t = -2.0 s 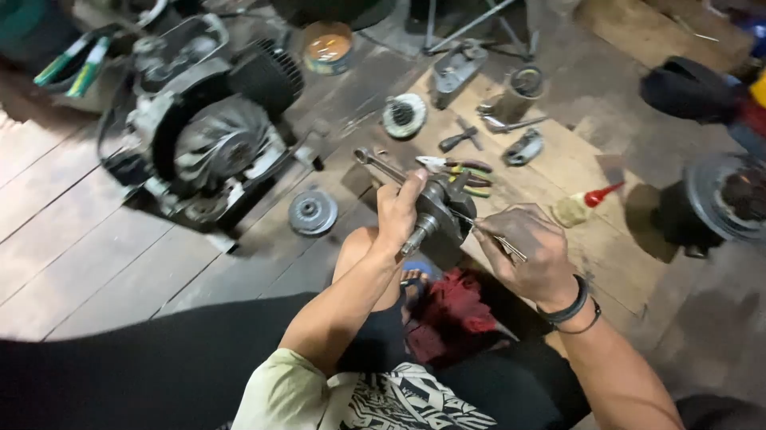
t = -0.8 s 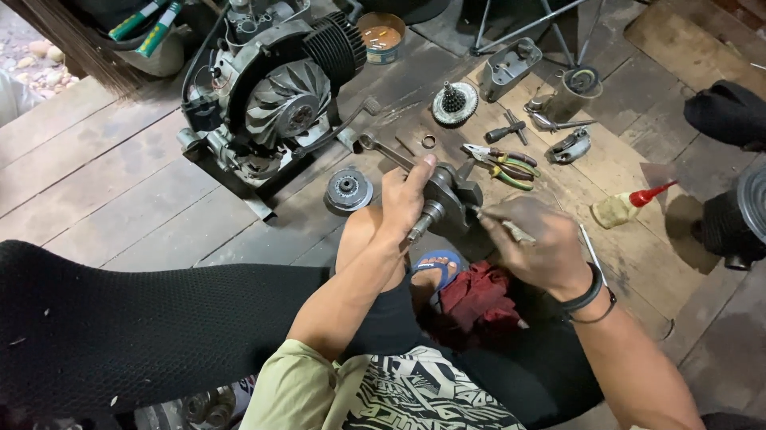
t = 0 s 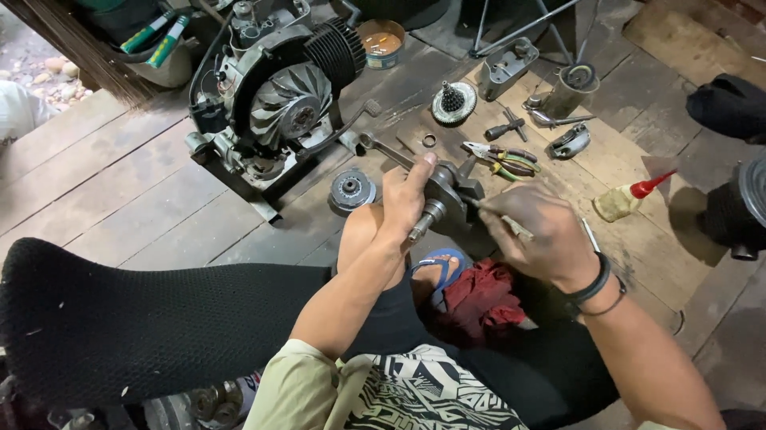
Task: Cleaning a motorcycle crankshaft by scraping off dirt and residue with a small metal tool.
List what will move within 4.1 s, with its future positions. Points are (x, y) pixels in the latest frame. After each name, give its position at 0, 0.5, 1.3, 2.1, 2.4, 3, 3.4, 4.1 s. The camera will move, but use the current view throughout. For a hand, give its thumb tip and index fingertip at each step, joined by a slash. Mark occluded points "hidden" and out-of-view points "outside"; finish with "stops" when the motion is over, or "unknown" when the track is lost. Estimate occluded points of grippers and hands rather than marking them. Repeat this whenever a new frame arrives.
steel crankshaft with connecting rod: (444, 192) (488, 193) (561, 180) (589, 189) (588, 198) stops
small metal scraping tool: (500, 217) (548, 222) (656, 213) (647, 216) (644, 216) (636, 223) (748, 226) (637, 224)
left hand: (434, 158)/(436, 179) (479, 155)/(478, 174) (556, 144)/(567, 155) (586, 165)/(590, 171) (585, 171)/(585, 184) (587, 173)/(588, 183) (582, 171)/(579, 185) (590, 177)/(592, 185)
right hand: (483, 213)/(483, 210) (533, 214)/(533, 214) (636, 199)/(639, 204) (640, 208)/(641, 210) (640, 199)/(636, 207) (626, 213)/(631, 216) (743, 212)/(739, 218) (628, 220)/(637, 220)

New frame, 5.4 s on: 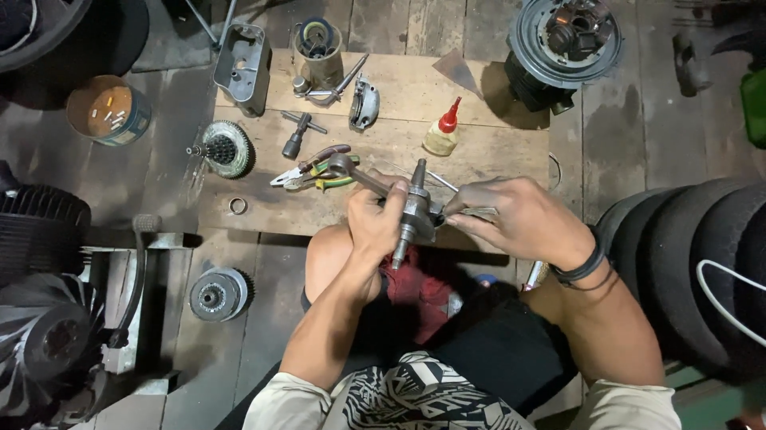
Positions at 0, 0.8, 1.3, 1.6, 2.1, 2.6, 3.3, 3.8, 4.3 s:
steel crankshaft with connecting rod: (414, 211) (414, 206) (420, 211) (425, 216) (421, 214) (398, 223) (411, 236) (415, 245) (408, 232)
small metal scraping tool: (469, 213) (469, 210) (482, 223) (473, 213) (484, 212) (478, 184) (472, 214) (494, 217) (473, 214)
left hand: (404, 187)/(408, 191) (400, 171)/(401, 190) (407, 173)/(408, 195) (417, 181)/(416, 199) (411, 176)/(411, 197) (388, 184)/(393, 199) (403, 195)/(409, 203) (415, 204)/(417, 218) (407, 190)/(422, 205)
right hand: (445, 219)/(452, 214) (454, 209)/(462, 208) (464, 225)/(472, 226) (449, 219)/(455, 213) (469, 217)/(479, 213) (444, 180)/(461, 182) (453, 224)/(461, 221) (457, 232)/(469, 218) (451, 221)/(455, 219)

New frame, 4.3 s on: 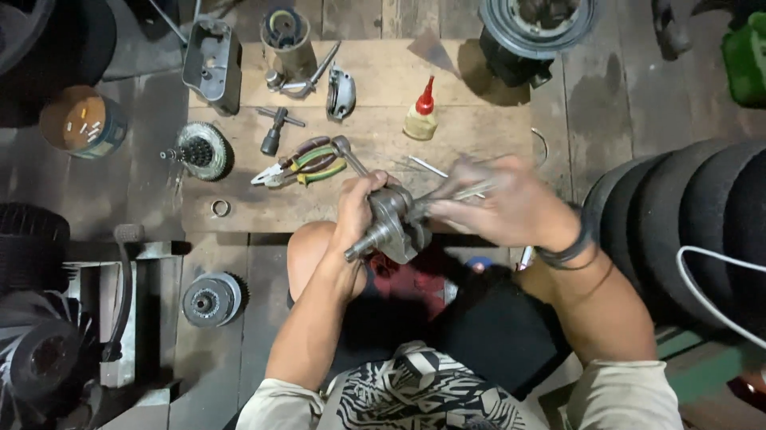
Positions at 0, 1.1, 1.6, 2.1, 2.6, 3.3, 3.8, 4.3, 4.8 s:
steel crankshaft with connecting rod: (394, 220) (401, 208) (377, 185) (391, 197) (370, 191) (372, 201) (377, 209) (373, 208) (371, 205)
small metal scraping tool: (455, 196) (498, 138) (497, 141) (434, 214) (449, 225) (446, 224) (430, 241) (419, 231) (418, 230)
left hand: (389, 177)/(406, 191) (385, 173)/(394, 183) (343, 148)/(360, 159) (357, 154)/(370, 158) (326, 152)/(341, 163) (326, 166)/(347, 174) (334, 182)/(362, 181) (328, 180)/(356, 183) (329, 176)/(357, 183)
right hand: (433, 205)/(437, 203) (480, 146)/(479, 143) (492, 142)/(493, 130) (433, 218)/(433, 216) (449, 233)/(452, 226) (434, 231)/(438, 231) (440, 257)/(436, 255) (422, 245)/(417, 240) (417, 242)/(411, 234)

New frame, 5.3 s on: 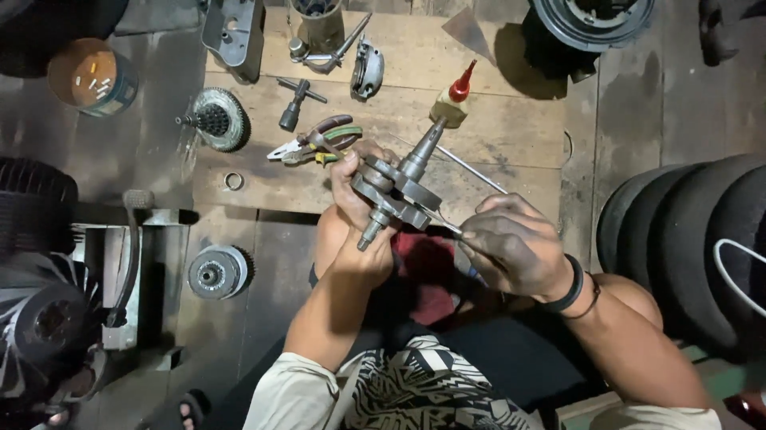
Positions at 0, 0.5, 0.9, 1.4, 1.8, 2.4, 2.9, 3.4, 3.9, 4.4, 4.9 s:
steel crankshaft with connecting rod: (393, 192) (407, 190) (407, 189) (398, 185) (410, 192) (394, 178) (397, 177) (402, 177) (407, 161) (403, 161) (397, 161)
small metal scraping tool: (460, 231) (455, 220) (456, 216) (485, 234) (452, 216) (464, 218) (457, 200) (459, 195) (469, 177) (461, 173) (454, 177)
left hand: (348, 152)/(377, 158) (366, 150)/(386, 159) (369, 152)/(389, 160) (359, 148)/(379, 158) (373, 149)/(390, 158) (352, 145)/(367, 163) (357, 137)/(364, 160) (362, 135)/(367, 154) (378, 126)/(382, 135) (374, 125)/(382, 134) (370, 123)/(378, 132)
right hand: (464, 245)/(462, 241) (463, 230)/(457, 223) (465, 227)/(469, 230) (496, 246)/(491, 244) (463, 224)/(466, 223) (467, 233)/(472, 241) (463, 215)/(468, 218) (466, 210)/(470, 215) (467, 190)/(475, 183) (466, 190)/(465, 173) (461, 183)/(467, 190)

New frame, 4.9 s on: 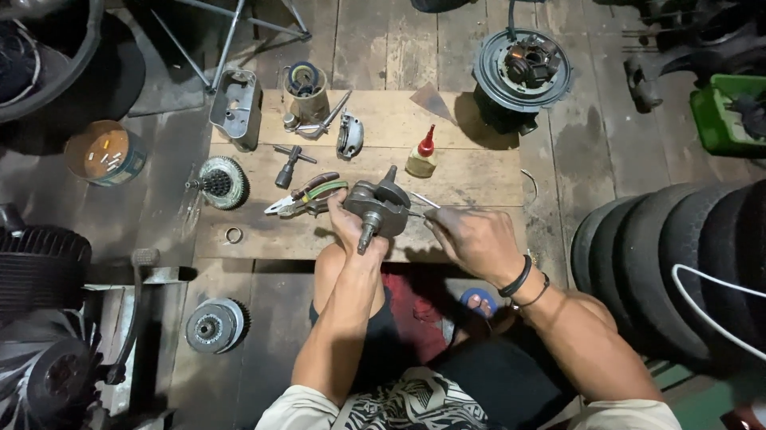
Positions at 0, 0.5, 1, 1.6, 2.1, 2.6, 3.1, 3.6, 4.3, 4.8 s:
small metal scraping tool: (426, 217) (427, 209) (427, 224) (427, 224) (423, 227) (420, 216) (444, 203) (435, 230) (430, 205) (433, 238)
left hand: (353, 178)/(361, 185) (356, 182)/(364, 189) (346, 183)/(354, 186) (342, 189)/(352, 195) stops
right hand: (432, 222)/(438, 227) (430, 215)/(429, 211) (424, 229)/(432, 236) (421, 228)/(434, 236) (422, 231)/(433, 239) (426, 223)/(432, 226) (453, 206)/(450, 199) (440, 239)/(448, 241) (427, 213)/(440, 216) (435, 245)/(453, 245)

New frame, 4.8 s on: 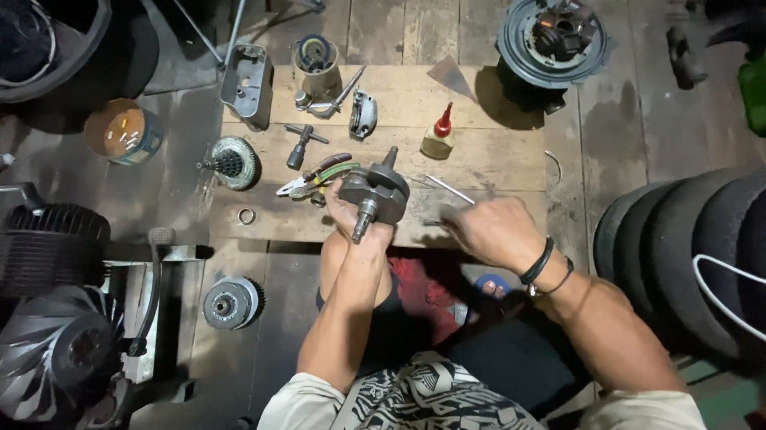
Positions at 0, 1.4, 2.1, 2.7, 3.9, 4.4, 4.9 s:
steel crankshaft with connecting rod: (375, 195) (374, 203) (381, 200) (428, 227) (426, 234) (436, 236) (428, 233)
small metal scraping tool: (445, 223) (448, 189) (474, 197) (484, 197) (486, 196) (485, 185) (500, 191)
left hand: (346, 167)/(359, 177) (337, 178)/(345, 195) (344, 176)/(353, 189) (401, 201)/(418, 199) (409, 208)/(421, 206) (426, 217)/(432, 214) (411, 213)/(420, 212)
right hand: (448, 231)/(466, 231) (448, 180)/(452, 181) (481, 193)/(494, 192) (489, 197)/(496, 192) (487, 196)/(498, 195) (488, 180)/(503, 189) (501, 188)/(520, 193)

